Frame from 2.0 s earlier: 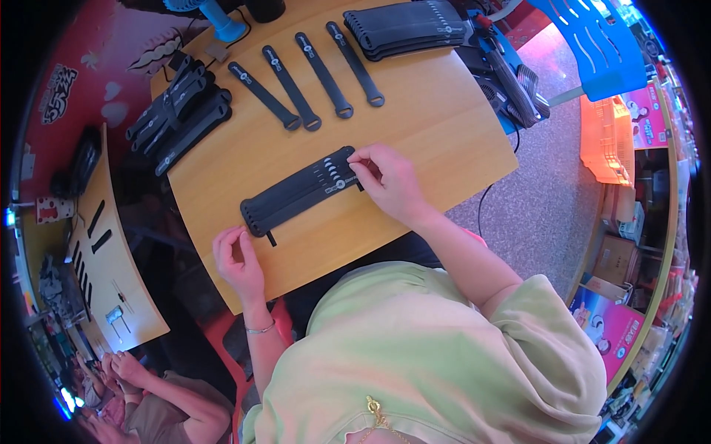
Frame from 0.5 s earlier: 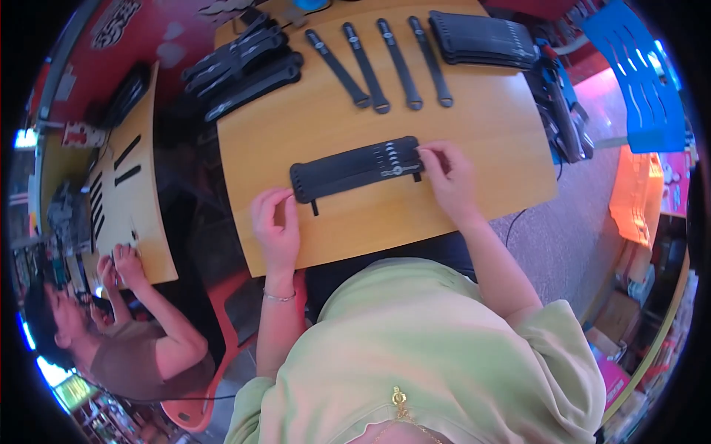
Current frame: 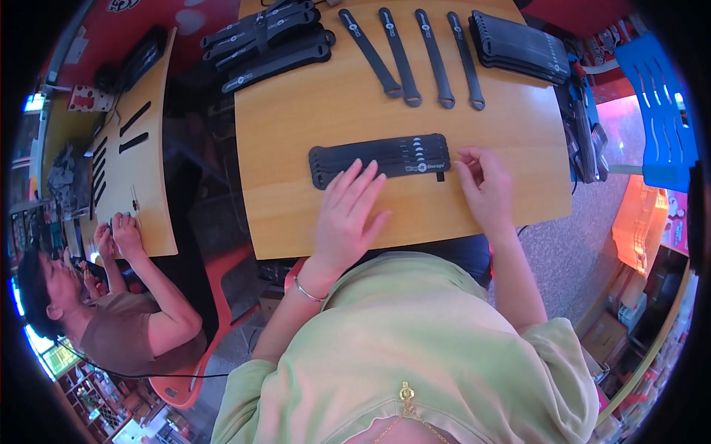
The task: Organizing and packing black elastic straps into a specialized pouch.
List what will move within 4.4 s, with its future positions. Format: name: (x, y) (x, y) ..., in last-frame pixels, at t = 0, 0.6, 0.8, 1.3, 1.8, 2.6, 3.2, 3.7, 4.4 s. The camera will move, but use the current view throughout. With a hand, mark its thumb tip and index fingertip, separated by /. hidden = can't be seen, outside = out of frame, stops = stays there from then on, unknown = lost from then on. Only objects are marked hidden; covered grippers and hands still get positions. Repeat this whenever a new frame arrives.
black strap with white logo: (371, 53) (371, 53) (371, 53) (371, 53) (361, 56) (404, 195) (381, 188) (381, 178) (380, 178)
left hand: (382, 208)/(382, 175) (424, 207)/(424, 163) (435, 208)/(434, 161) (440, 209)/(439, 159) (408, 179)/(384, 127) (353, 200)/(362, 181) (318, 195)/(319, 183) (318, 185)/(317, 178) (320, 185)/(317, 181)
right hand: (463, 162)/(468, 149) (452, 164)/(462, 143) (453, 164)/(463, 142) (446, 140)/(452, 120) (378, 67)/(383, 47) (463, 186)/(459, 178) (458, 182)/(451, 170) (457, 174)/(460, 163) (454, 172)/(460, 165)

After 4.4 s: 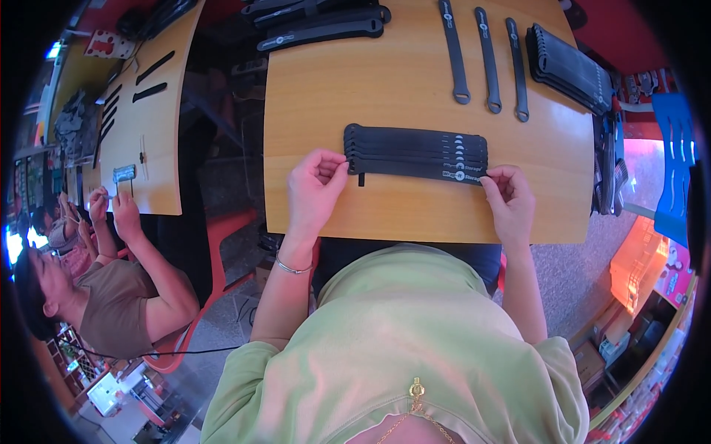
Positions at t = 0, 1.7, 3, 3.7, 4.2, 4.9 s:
black strap with white logo: (454, 50) (454, 50) (447, 47) (470, 217) (442, 184) (407, 181)
right hand: (487, 176)/(493, 171) (483, 171)/(496, 169) (456, 60)/(467, 47) (438, 180)/(451, 172) (490, 182)/(492, 171) (483, 181)/(474, 163)

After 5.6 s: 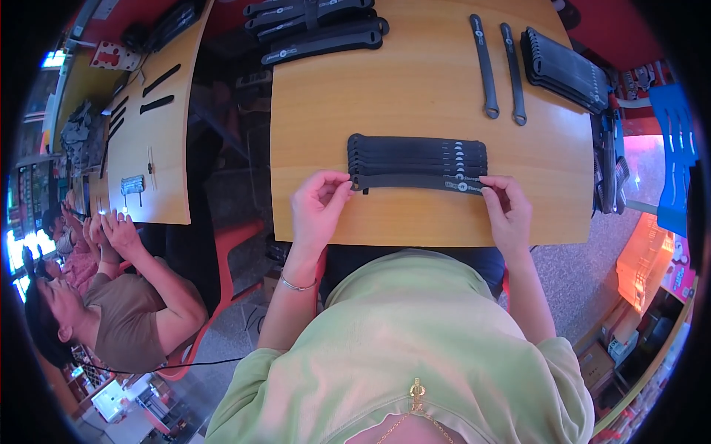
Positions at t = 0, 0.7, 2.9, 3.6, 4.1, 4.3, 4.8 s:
black strap with white logo: (485, 65) (485, 65) (485, 65) (485, 65) (466, 89) (475, 166) (421, 205)
left hand: (351, 182)/(349, 176) (352, 177)/(350, 173) (352, 177)/(350, 172) (343, 171)/(332, 158) (379, 181)/(366, 147) (403, 200)/(402, 179) (358, 206)/(369, 193)
right hand: (488, 186)/(488, 176) (488, 186)/(494, 180) (483, 183)/(498, 166) (497, 104)/(507, 87) (451, 115)/(448, 107) (431, 180)/(430, 169) (487, 201)/(484, 192)

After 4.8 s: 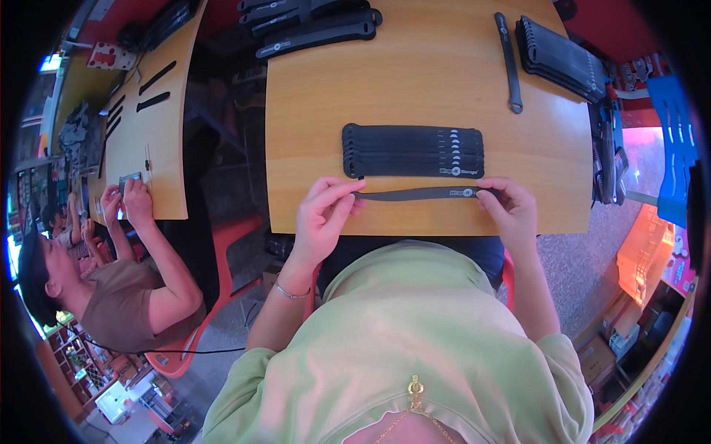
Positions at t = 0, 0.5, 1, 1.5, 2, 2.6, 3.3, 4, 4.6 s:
black strap with white logo: (417, 193) (413, 177) stops
left hand: (354, 196)/(365, 182) (345, 179)/(342, 167) (347, 174)/(345, 166) stops
right hand: (484, 189)/(482, 180) (485, 181)/(487, 172) (485, 177)/(487, 168) (485, 174)/(489, 169) (482, 175)/(490, 171) (483, 175)/(494, 172) unknown

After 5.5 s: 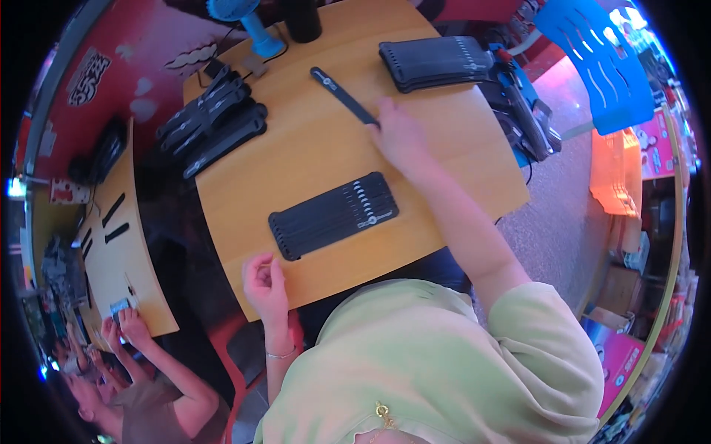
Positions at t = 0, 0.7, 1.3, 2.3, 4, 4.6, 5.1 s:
black strap with white logo: (348, 101) (331, 174) (343, 251) (344, 241) stops
left hand: (282, 257)/(276, 253) (302, 249)/(297, 236) (293, 275)/(297, 263) (295, 261)/(292, 254) stops
right hand: (382, 121)/(388, 102) (308, 240)/(306, 232) (398, 231)/(394, 223) (410, 213)/(411, 205) (405, 211)/(411, 203) stops

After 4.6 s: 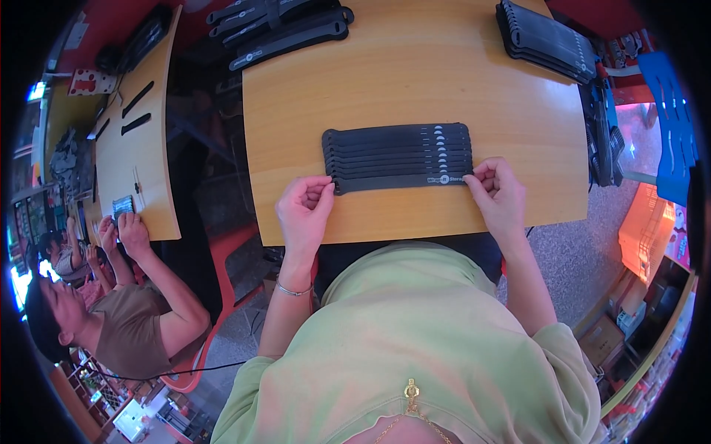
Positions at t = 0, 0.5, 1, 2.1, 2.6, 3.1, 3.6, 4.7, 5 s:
left hand: (332, 184)/(331, 178) (332, 185)/(331, 178) (332, 184)/(330, 179) (292, 180)/(306, 174) (297, 188)/(315, 167) (314, 189)/(322, 174) (304, 196)/(304, 192) (329, 260)/(329, 257) (314, 232)/(318, 222)
right hand: (470, 176)/(481, 170) (470, 174)/(481, 169) (470, 175)/(482, 165) (547, 155)/(518, 133) (623, 152)/(628, 127) unknown

